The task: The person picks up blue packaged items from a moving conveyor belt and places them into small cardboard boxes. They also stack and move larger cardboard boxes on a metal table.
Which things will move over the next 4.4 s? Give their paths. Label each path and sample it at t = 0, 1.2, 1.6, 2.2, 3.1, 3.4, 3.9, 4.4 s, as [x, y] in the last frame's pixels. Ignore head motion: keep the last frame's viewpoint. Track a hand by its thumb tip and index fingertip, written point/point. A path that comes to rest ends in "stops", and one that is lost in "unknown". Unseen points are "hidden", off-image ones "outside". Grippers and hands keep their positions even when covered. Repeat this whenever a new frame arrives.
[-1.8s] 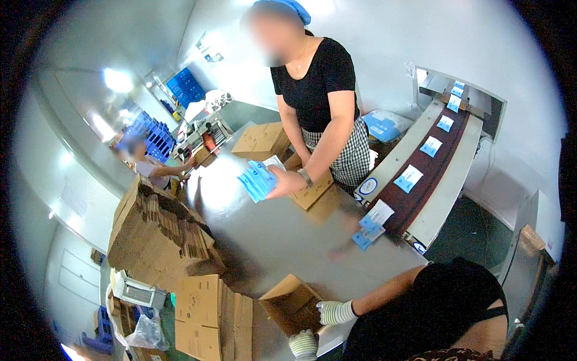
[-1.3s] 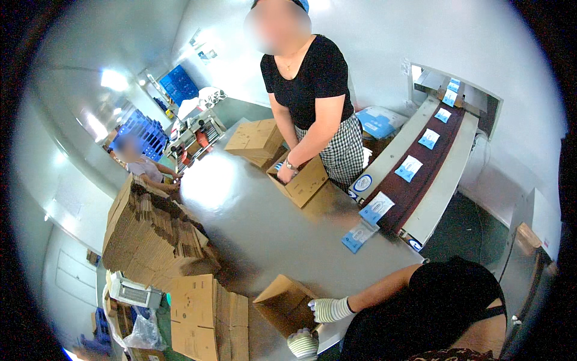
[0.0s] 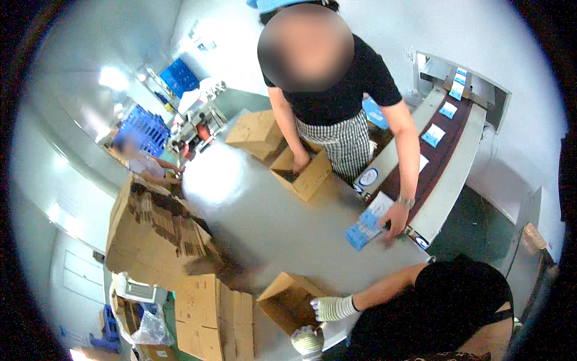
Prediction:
small cardboard box: [291, 304] [304, 295] [326, 273] [316, 277] [314, 284] [315, 280] [320, 280] [330, 273]
bunch of blue and white packets: hidden hidden [388, 191] [388, 191] [375, 205] [376, 213] [374, 245] [352, 288]
left hand: [319, 329]/[312, 331] [339, 320]/[332, 321] [361, 296]/[354, 298] [351, 302]/[346, 302] [344, 307]/[339, 308] [344, 301]/[339, 305] [355, 299]/[350, 301] [370, 298]/[366, 296]
right hand: [322, 319]/[323, 316] [342, 306]/[344, 303] [359, 285]/[360, 282] [360, 282]/[346, 272] [372, 198]/[364, 195] [364, 211]/[364, 208] [375, 256]/[368, 249] [349, 286]/[339, 281]

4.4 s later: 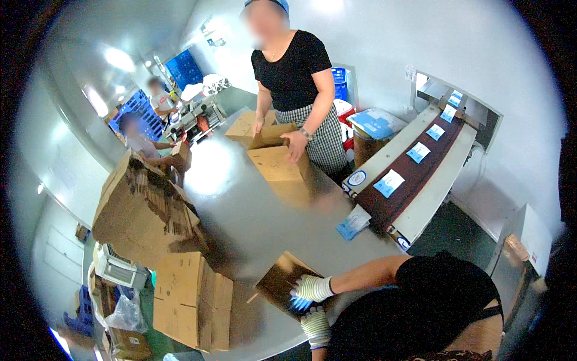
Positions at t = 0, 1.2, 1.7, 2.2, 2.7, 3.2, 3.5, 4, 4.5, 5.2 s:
small cardboard box: [288, 284] [291, 248] [280, 238] [271, 255] [267, 280] [269, 282] [284, 272] [294, 259] [286, 247] [274, 252]
bunch of blue and white packets: [352, 224] [352, 224] [352, 229] [355, 261] [289, 287] [294, 287] stops
bunch of blue and white packets: hidden hidden hidden hidden [349, 225] [349, 225] [349, 225] [349, 225] [350, 223] [354, 252]
left hand: [321, 314]/[317, 311] [313, 310]/[309, 302] [314, 311]/[308, 309] [315, 310]/[310, 307] [321, 309]/[318, 305] stops
right hand: [303, 298]/[295, 293] [337, 253]/[336, 247] [349, 216]/[348, 212] [359, 268]/[352, 256] [298, 303]/[279, 287] [310, 309]/[293, 298] [329, 286]/[321, 275] [348, 260]/[345, 251] [354, 217]/[349, 210] [364, 256]/[358, 247]

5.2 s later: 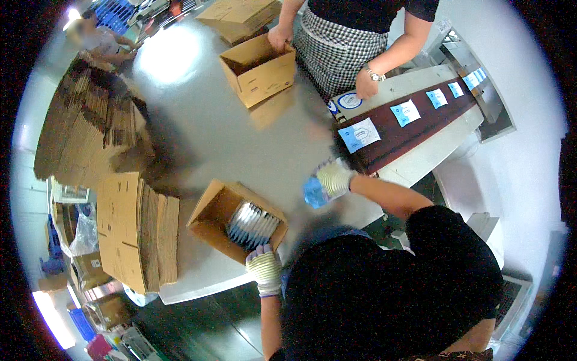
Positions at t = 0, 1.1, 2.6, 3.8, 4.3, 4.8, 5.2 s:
small cardboard box: [237, 222] [244, 223] [150, 36] stops
bunch of blue and white packets: [322, 188] [240, 219] hidden hidden hidden hidden hidden
left hand: [274, 250]/[269, 249] [283, 262]/[274, 256] [204, 269]/[195, 265] [160, 271]/[140, 268] [153, 272]/[136, 267] [147, 273]/[137, 263] [147, 280]/[134, 265]
right hand: [332, 197]/[327, 182] [283, 272]/[278, 255] unknown

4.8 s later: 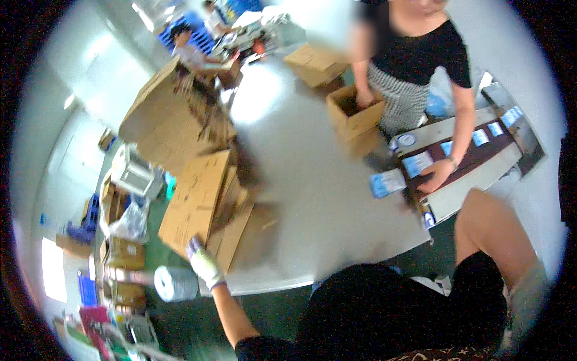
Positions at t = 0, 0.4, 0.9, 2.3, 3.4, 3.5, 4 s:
small cardboard box: [195, 203] [205, 192] [224, 179] [330, 239] [334, 242] [330, 243] [335, 225]
left hand: [201, 250]/[195, 239] [206, 249]/[199, 233] [218, 277]/[215, 268] [282, 278]/[283, 278] [336, 250]/[330, 249] [332, 249]/[327, 247] [315, 260]/[312, 251]
right hand: [421, 139]/[403, 62] [445, 137]/[436, 71] [490, 127]/[486, 60] [352, 199]/[351, 192] [347, 222]/[346, 209] [349, 219]/[349, 205] [341, 239]/[339, 216]

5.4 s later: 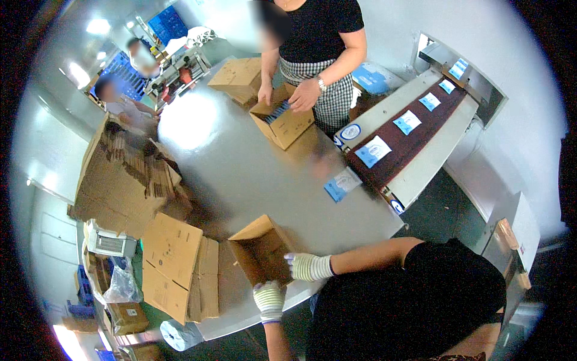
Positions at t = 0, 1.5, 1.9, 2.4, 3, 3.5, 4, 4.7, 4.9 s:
small cardboard box: [262, 253] [273, 256] [272, 257] [277, 254] [283, 258] [269, 257] [266, 257] stops
bunch of blue and white packets: [343, 184] [339, 185] [344, 202] [312, 236] [300, 266] [286, 264] stops
bunch of blue and white packets: hidden hidden hidden [341, 183] [341, 183] [341, 183] [341, 183] [340, 189] [339, 212]
left hand: [286, 289]/[277, 288] [301, 284]/[293, 286] [301, 284]/[293, 286] [307, 281]/[303, 281] [316, 283]/[313, 283] [300, 281]/[296, 280] stops
right hand: [299, 275]/[302, 272] [332, 176]/[331, 171] [346, 204]/[344, 198] [321, 251]/[308, 229] [299, 273]/[295, 271] [323, 260]/[312, 250] [334, 218]/[330, 210] [346, 182]/[341, 176] [348, 217]/[341, 206]

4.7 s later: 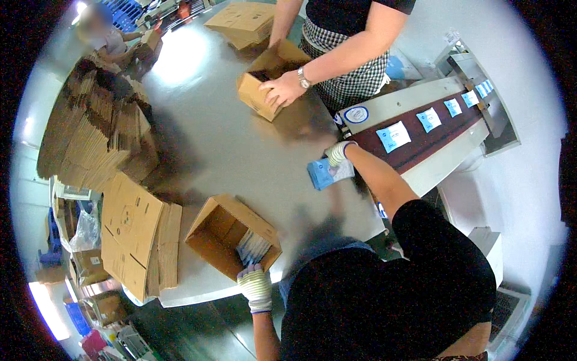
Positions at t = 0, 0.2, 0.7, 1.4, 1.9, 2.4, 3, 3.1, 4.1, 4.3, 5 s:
small cardboard box: [233, 239] [233, 239] [240, 232] [237, 234] [237, 238] [236, 240] [236, 239] [236, 237] [241, 238] [238, 236] [254, 238]
bunch of blue and white packets: [330, 171] [324, 198] [258, 252] [244, 238] [244, 238] [244, 238] [244, 238] [244, 238] [244, 238] hidden hidden
bunch of blue and white packets: hidden hidden [335, 172] [335, 172] [335, 172] [335, 172] [331, 169] [332, 169] [313, 216] [246, 250] [241, 233]
left hand: [267, 266]/[262, 265] [268, 269]/[260, 266] [275, 267]/[271, 263] [272, 269]/[269, 264] [270, 267]/[266, 268] [269, 267]/[266, 268] [270, 267]/[267, 269] [270, 266]/[266, 267] [278, 268]/[273, 268] [281, 269]/[273, 267] [278, 274]/[276, 269]
right hand: [340, 167]/[335, 158] [333, 207]/[328, 193] [270, 269]/[256, 242] [271, 277]/[259, 264] [298, 254]/[291, 243] [309, 232]/[306, 222] [332, 158]/[330, 150] [337, 169]/[335, 159] [311, 229]/[307, 212] [257, 261]/[238, 242] [297, 236]/[291, 220]

